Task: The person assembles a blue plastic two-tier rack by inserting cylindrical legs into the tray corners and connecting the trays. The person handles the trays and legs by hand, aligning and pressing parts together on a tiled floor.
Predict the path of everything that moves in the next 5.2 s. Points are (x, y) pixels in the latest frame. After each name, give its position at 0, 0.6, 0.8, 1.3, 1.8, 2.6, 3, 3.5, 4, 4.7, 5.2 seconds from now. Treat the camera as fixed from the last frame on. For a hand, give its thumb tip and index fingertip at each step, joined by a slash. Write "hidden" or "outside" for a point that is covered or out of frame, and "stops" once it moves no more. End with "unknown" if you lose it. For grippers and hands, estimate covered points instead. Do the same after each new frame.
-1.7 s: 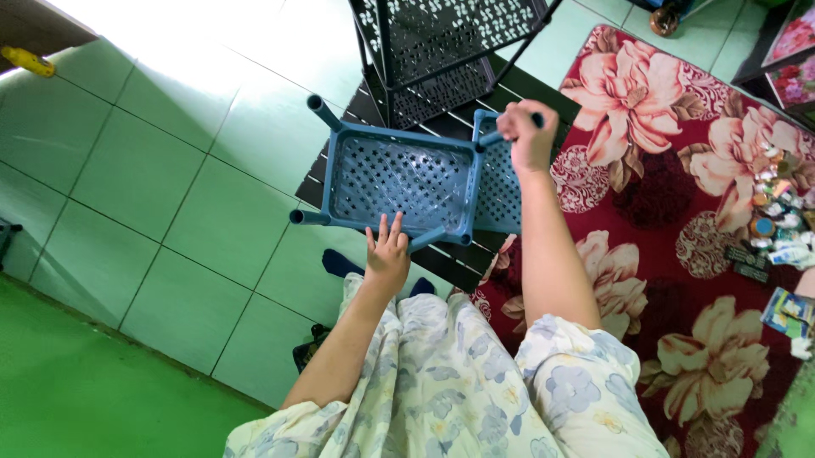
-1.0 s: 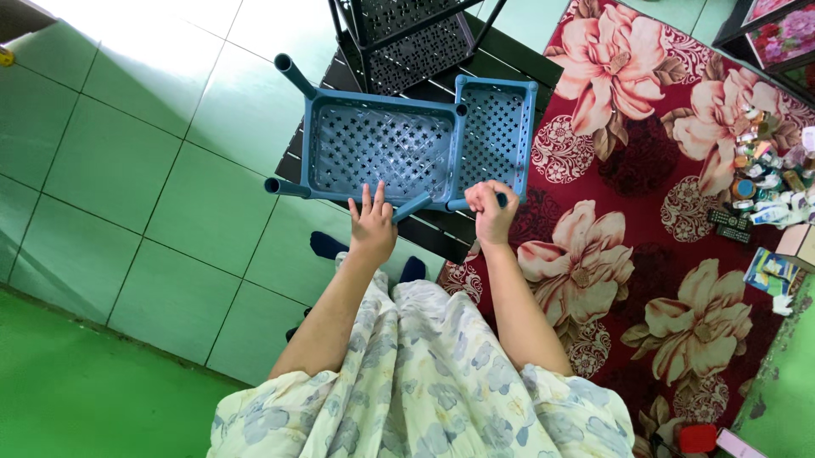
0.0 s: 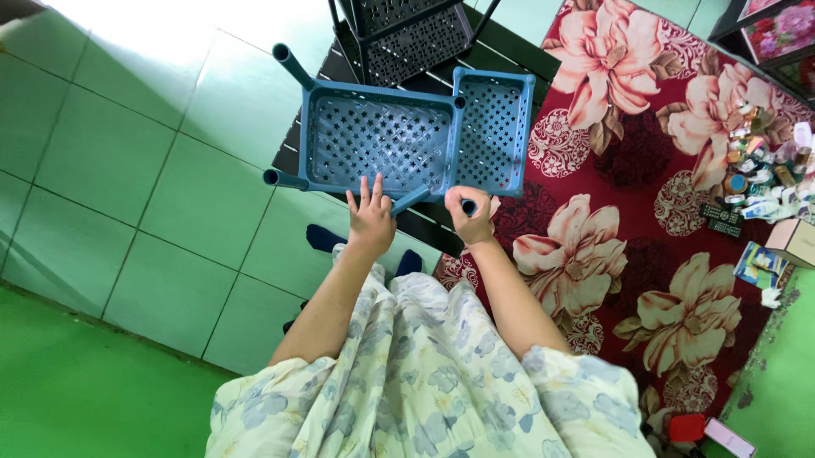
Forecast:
blue cylindrical plastic leg: (407, 201) (403, 197) (403, 199) (404, 191) (449, 155) (483, 109) (475, 106) (477, 112) (476, 110) (452, 103) (452, 103)
left hand: (391, 219)/(382, 203) (390, 219)/(381, 199) (390, 220)/(381, 201) (394, 218)/(382, 200) (446, 194)/(432, 145) (403, 244)/(388, 201) (404, 246)/(390, 198) (401, 251)/(388, 203) (401, 252)/(389, 201) (393, 248)/(381, 202) (246, 199)/(250, 206)
right hand: (448, 195)/(453, 206) (450, 187)/(453, 202) (449, 186)/(451, 202) (445, 186)/(450, 201) (449, 160)/(453, 153) (485, 104)/(501, 93) (471, 110)/(478, 95) (469, 105)/(480, 96) (466, 92)/(466, 106) (465, 118)/(485, 88) (455, 211)/(457, 210)

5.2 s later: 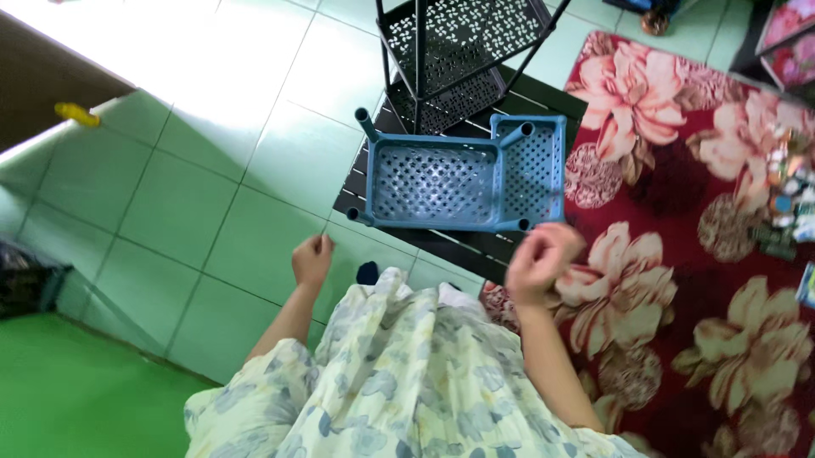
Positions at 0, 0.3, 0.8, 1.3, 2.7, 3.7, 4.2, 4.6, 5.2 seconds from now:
blue perforated plastic tray: (530, 169) (530, 169) (530, 169) (530, 169) (522, 160) (626, 304) (311, 183) (256, 171) (248, 146)
left hand: (327, 237)/(329, 243) (346, 148)/(333, 123) (373, 107)/(363, 126) (377, 119)/(361, 130) (343, 200)/(355, 183) (316, 199)/(333, 184) (226, 122)/(258, 137) (163, 120)/(203, 137) (155, 127)/(182, 124)
right hand: (529, 234)/(531, 232) (402, 236)/(409, 210) (401, 224)/(406, 207) (403, 226)/(406, 211) (511, 201)/(503, 199) (550, 360)/(571, 368) (350, 228)/(365, 224) (301, 187)/(313, 188) (384, 203)/(378, 213)

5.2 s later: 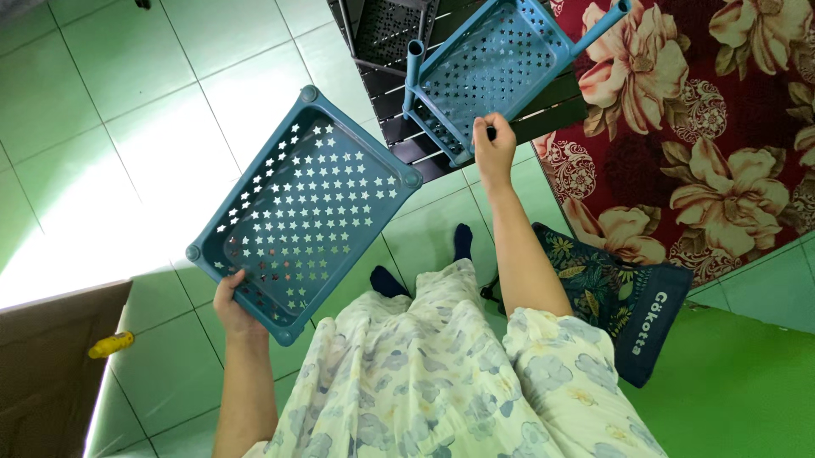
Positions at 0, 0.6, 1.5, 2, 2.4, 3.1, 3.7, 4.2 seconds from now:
blue perforated plastic tray: (303, 214) (300, 214) (301, 212) (306, 215) (305, 212) (430, 163) (452, 149) (671, 278)
left hand: (238, 273)/(248, 250) (237, 274)/(248, 251) (238, 273)/(250, 251) (240, 272)/(251, 250) (241, 269)/(252, 249) (352, 233)/(354, 206) (357, 216)/(365, 179) (330, 224)/(337, 210)
right hand: (478, 119)/(479, 134) (481, 129)/(484, 141) (481, 159)/(496, 129) (465, 152)/(475, 144) (463, 149)/(472, 141) (467, 243)/(452, 220) (444, 225)/(459, 210) (616, 330)/(640, 325)

